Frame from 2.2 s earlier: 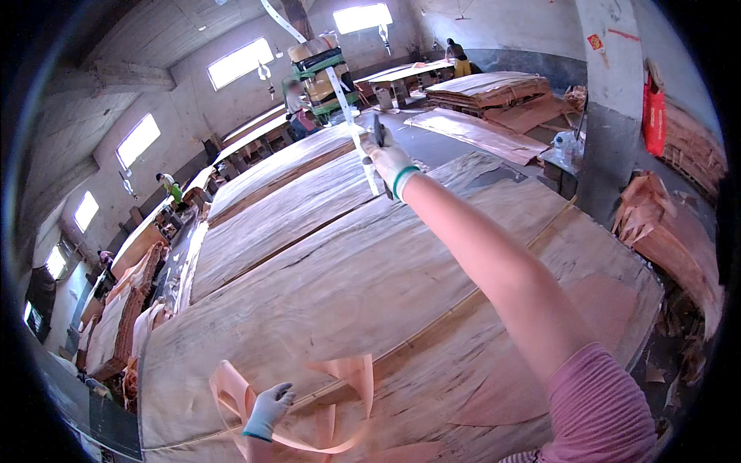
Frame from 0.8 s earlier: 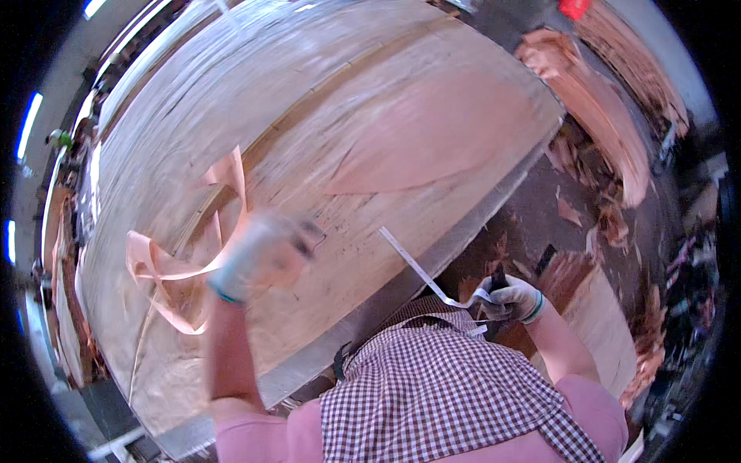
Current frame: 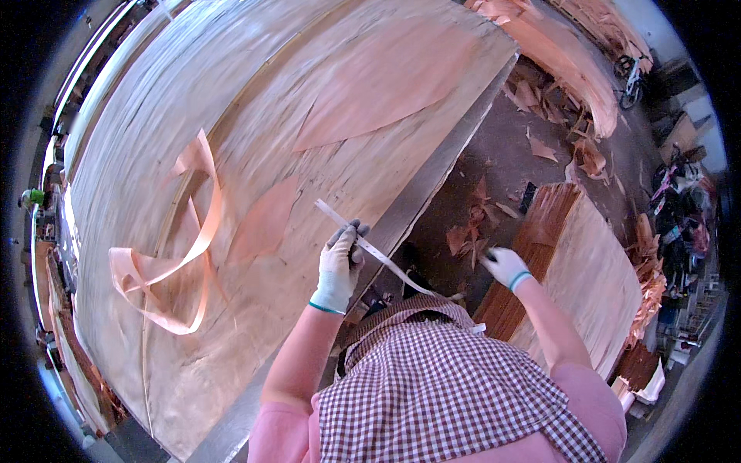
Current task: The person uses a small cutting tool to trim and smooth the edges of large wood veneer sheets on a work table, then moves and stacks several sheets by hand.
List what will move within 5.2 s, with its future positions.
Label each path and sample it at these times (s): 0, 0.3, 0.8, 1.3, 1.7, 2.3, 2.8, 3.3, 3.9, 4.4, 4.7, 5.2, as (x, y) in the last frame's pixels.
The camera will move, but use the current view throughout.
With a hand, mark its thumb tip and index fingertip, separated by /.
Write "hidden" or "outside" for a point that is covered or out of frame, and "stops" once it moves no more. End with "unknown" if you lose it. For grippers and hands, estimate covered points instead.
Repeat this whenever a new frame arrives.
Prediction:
small black cutting knife: (490, 255) (361, 248) (342, 254) (280, 273) (280, 257) (316, 197) (296, 229) (330, 133) (352, 162) (341, 94) (369, 80) (445, 115)
white tape strip: (373, 251) (327, 245) (321, 268) (264, 275) (275, 258) (347, 250) (330, 272) (361, 210) (348, 167) (344, 138) (376, 94) (441, 122)
left hand: (349, 228)/(356, 223) (327, 245)/(332, 239) (274, 270)/(270, 260) (223, 251)/(213, 246) (249, 255)/(233, 245) (298, 193)/(285, 174) (294, 254)/(283, 231) (285, 215)/(276, 200) (318, 161)/(291, 147) (328, 110)/(319, 90) (328, 107)/(320, 95) (434, 137)/(427, 110)
right hand: (483, 259)/(486, 251) (350, 262)/(350, 257) (334, 274)/(340, 261) (279, 289)/(280, 291) (292, 256)/(294, 250) (319, 203)/(323, 199) (289, 244)/(291, 248) (315, 145)/(317, 150) (351, 165)/(356, 165) (328, 100)/(331, 107) (366, 87)/(373, 94) (443, 120)/(445, 126)

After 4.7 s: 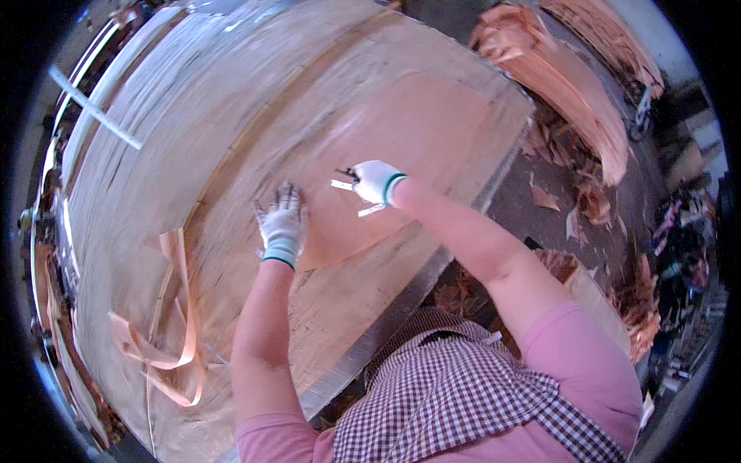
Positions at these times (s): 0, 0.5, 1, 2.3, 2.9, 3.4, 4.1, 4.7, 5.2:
small black cutting knife: (350, 175) (436, 220) (467, 156) (441, 85) (395, 80) (410, 100) (538, 126) (583, 143) (587, 111)
white tape strip: (357, 194) (430, 230) (472, 182) hidden hidden hidden hidden hidden hidden
left hand: (303, 208)/(295, 188) (421, 247)/(416, 213) (461, 179)/(456, 149) (431, 97)/(430, 80) (389, 108)/(371, 86) (382, 112)/(368, 96) (520, 114)/(516, 97) (539, 97)/(536, 93) (535, 73)/(531, 72)
right hand: (346, 188)/(354, 192) (432, 230)/(434, 232) (461, 163)/(460, 170) (431, 86)/(433, 93) (385, 87)/(391, 96) (411, 105)/(414, 107) (558, 205)/(558, 214) (581, 135)/(577, 138) (591, 106)/(588, 107)

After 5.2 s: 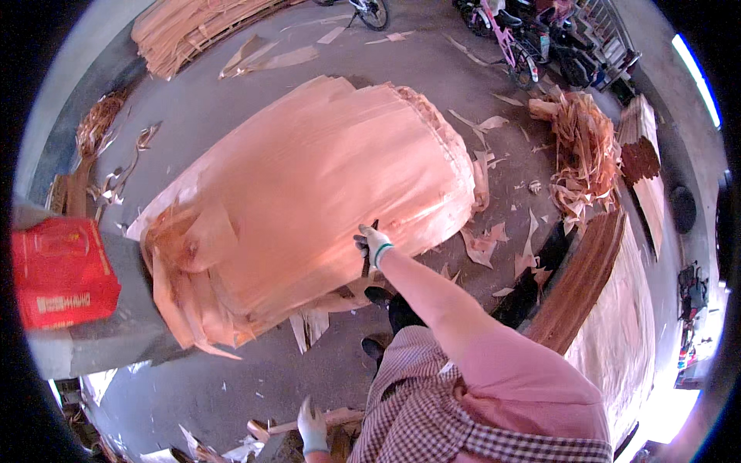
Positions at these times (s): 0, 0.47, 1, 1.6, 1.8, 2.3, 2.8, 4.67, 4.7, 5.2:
small black cutting knife: (369, 245) (374, 205) (330, 226) (326, 246) (323, 250) (324, 277) (221, 376) (175, 454) (176, 454) (198, 363)
short pink veneer piece: (342, 231) (326, 214) (315, 189) (219, 375) (243, 402) (289, 450) outside outside outside (162, 361)
left hand: (318, 407)/(309, 398) (322, 357)/(311, 344) (294, 265)/(278, 258) (253, 448)/(241, 447) outside outside outside outside outside (210, 389)/(180, 372)
right hand: (361, 224)/(361, 231) (363, 203)/(362, 209) (316, 242)/(310, 229) (320, 256)/(305, 243) (318, 257)/(305, 250) (324, 281)/(318, 271) (228, 388)/(223, 379) (168, 462)/outside (166, 461)/(173, 460) (189, 379)/(184, 365)

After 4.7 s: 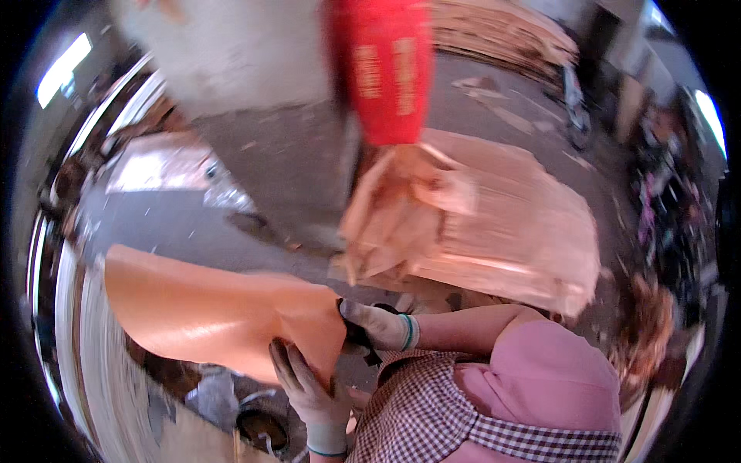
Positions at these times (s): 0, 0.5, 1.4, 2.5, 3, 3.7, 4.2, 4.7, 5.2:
small black cutting knife: (375, 310) (524, 248) (550, 212) (241, 430) hidden hidden (245, 436) (257, 429) (256, 456)
large pale patched veneer sheet: (168, 428) (168, 428) (168, 428) (168, 428) hidden outside outside outside outside
short pink veneer piece: (243, 318) (476, 220) (471, 215) hidden hidden hidden hidden hidden hidden
left hand: (329, 370)/(288, 346) (489, 275)/(489, 243) (402, 392)/(383, 387) outside outside outside outside outside outside
right hand: (342, 309)/(316, 315) (512, 252)/(500, 241) (537, 192)/(534, 192) (244, 432)/(229, 432) (228, 423)/(225, 423) (253, 426)/(249, 425) (254, 441)/(245, 441) (259, 428)/(251, 429) (263, 458)/(257, 456)

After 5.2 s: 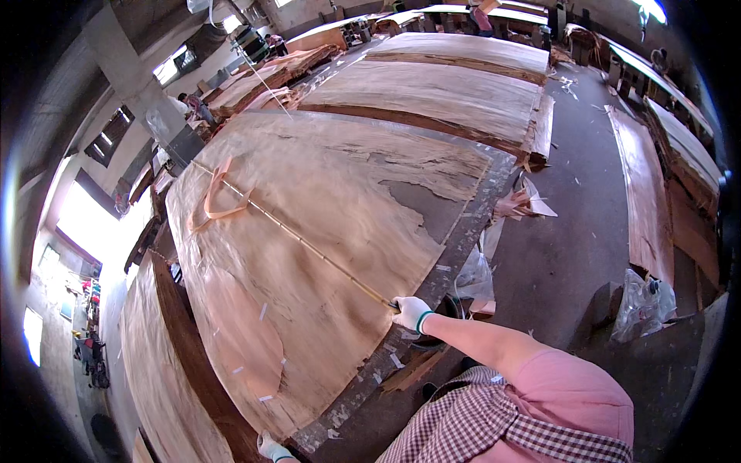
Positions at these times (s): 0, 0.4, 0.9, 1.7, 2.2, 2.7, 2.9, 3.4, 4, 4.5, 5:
small black cutting knife: (396, 307) (411, 353) hidden hidden (650, 246) (657, 274) (659, 285) (655, 299) (666, 306) (697, 265) (717, 221)
large pale patched veneer sheet: (284, 249) (340, 159) stops
long thin bamboo pole: (280, 225) (291, 244) hidden hidden hidden hidden hidden hidden hidden hidden hidden
left hand: (263, 431)/(261, 431) (305, 382)/(291, 373) (488, 340)/(490, 337) (591, 207)/(586, 208) (632, 195)/(630, 198) (655, 225)/(654, 228) (652, 230)/(649, 233) (661, 230)/(660, 234) (658, 229)/(657, 233) (672, 243)/(677, 249) unknown
right hand: (393, 318)/(395, 307) (404, 360)/(402, 352) (537, 344)/(536, 343) (607, 250)/(602, 255) (651, 238)/(646, 245) (661, 267)/(656, 273) (661, 282)/(657, 286) (657, 294)/(658, 301) (667, 303)/(665, 306) (697, 263)/(698, 267) (716, 222)/(721, 225)

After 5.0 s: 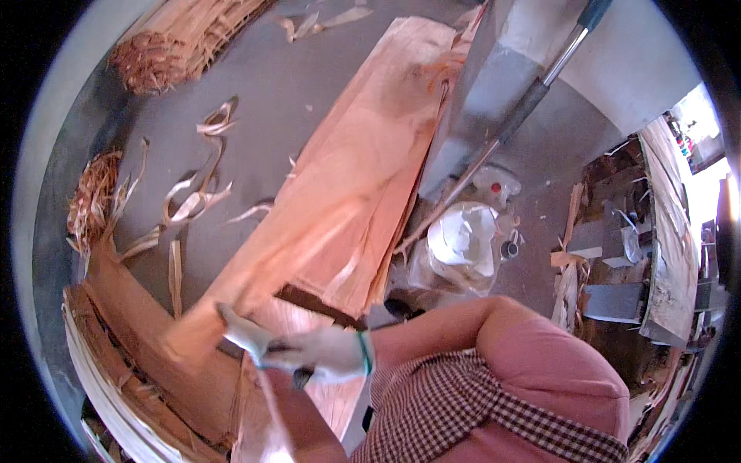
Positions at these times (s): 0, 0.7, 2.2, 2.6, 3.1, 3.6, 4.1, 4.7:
small black cutting knife: (301, 375) hidden hidden hidden hidden (702, 314) (664, 362) (635, 392)
long pink veneer sheet: (324, 197) (238, 341) (631, 446) (652, 414) (688, 356) (714, 296) (691, 323) (685, 328)
left hand: (220, 310)/(221, 304) outside (673, 326)/(672, 330) (686, 275)/(687, 278) (689, 244)/(689, 245) (674, 280)/(675, 270) (672, 343)/(674, 340) (687, 335)/(687, 337)
right hand: (304, 374)/(277, 361) (345, 271)/(342, 275) unknown

